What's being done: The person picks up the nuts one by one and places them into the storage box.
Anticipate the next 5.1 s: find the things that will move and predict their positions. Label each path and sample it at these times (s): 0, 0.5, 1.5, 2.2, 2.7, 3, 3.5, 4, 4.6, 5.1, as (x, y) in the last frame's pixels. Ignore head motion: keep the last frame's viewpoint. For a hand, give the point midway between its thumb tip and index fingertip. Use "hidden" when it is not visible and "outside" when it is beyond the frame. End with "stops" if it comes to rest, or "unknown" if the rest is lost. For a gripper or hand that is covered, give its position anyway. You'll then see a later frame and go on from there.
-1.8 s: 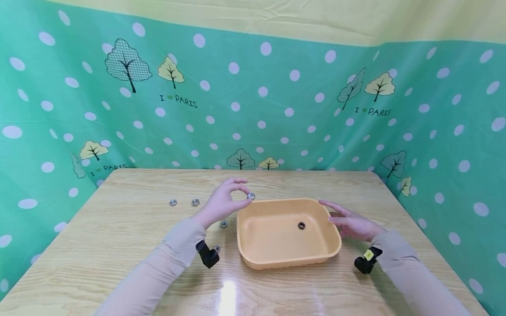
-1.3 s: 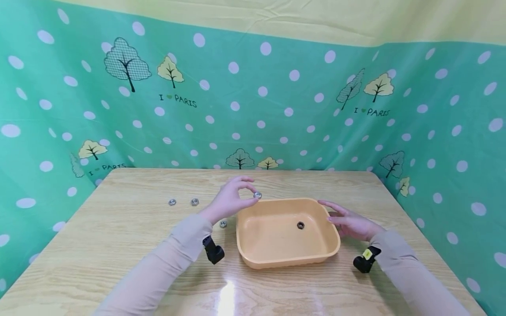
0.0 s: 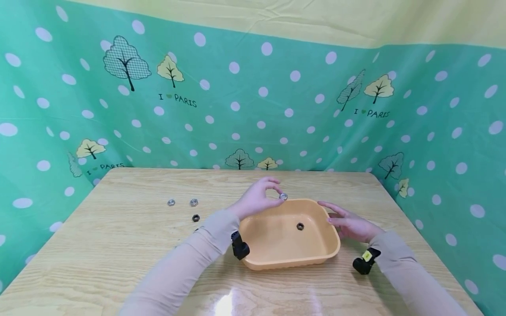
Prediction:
silver hex nut: (283, 197) (289, 197) (294, 200) (305, 210) (307, 220) (307, 227) (305, 233) (305, 235) (302, 239) (303, 239)
left hand: (281, 201) (286, 200) (292, 203) (303, 213) (305, 223) (305, 231) (303, 237) (302, 240) stops

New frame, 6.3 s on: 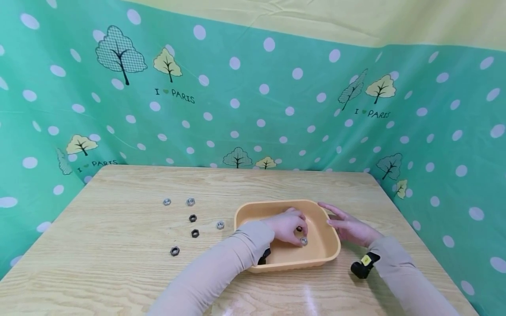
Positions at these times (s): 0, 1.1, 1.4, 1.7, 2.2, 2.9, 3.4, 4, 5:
left hand: (302, 243) (303, 222) (297, 224) (288, 223) (284, 220) (258, 216) (231, 211) (199, 218) (174, 243)

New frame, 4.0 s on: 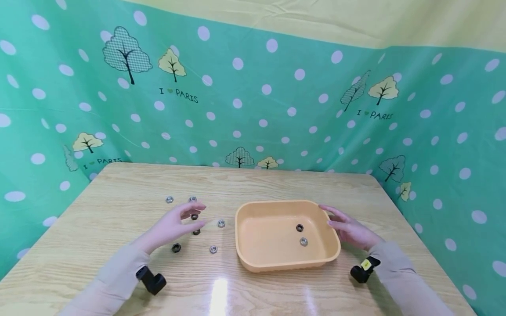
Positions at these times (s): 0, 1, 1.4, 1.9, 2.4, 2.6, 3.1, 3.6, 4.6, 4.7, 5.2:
left hand: (200, 216) (175, 240) (173, 245) (171, 247) (173, 250) (173, 251) (173, 253) (173, 253) (173, 253) (173, 253) (172, 247)

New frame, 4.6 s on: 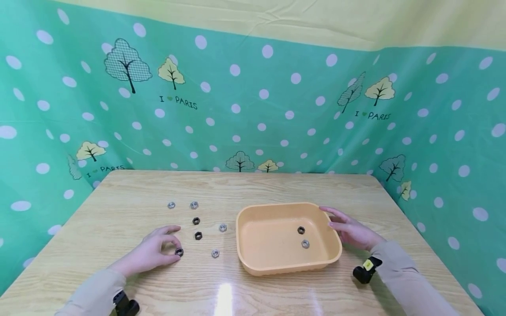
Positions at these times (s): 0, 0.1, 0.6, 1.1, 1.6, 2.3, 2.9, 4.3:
black hex nut: (179, 252) (179, 252) (178, 247) (175, 243) (173, 241) (176, 241) stops
left hand: (175, 258) (175, 257) (174, 251) (172, 248) (168, 247) (172, 246) stops

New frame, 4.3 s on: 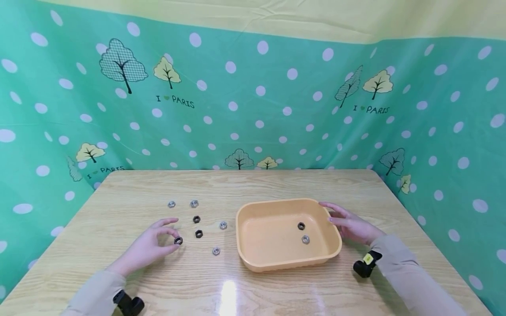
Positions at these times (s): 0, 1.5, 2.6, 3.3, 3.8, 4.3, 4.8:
black hex nut: (178, 241) (205, 227) (235, 217) (255, 210) (264, 207) (275, 202) (282, 201)
left hand: (174, 246) (201, 232) (232, 222) (251, 215) (261, 211) (272, 206) (280, 205)

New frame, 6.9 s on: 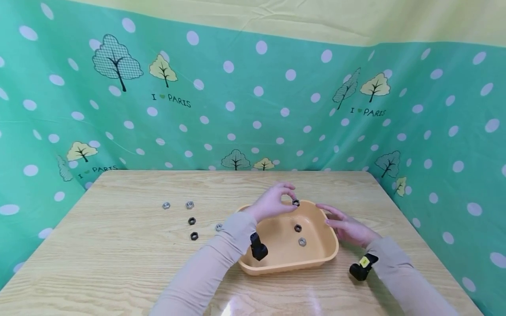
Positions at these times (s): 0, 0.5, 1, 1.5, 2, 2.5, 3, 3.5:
black hex nut: (296, 203) (298, 211) (301, 218) (298, 225) (294, 229) (291, 233) stops
left hand: (294, 206) (297, 214) (300, 220) (296, 228) (292, 233) (287, 236) stops

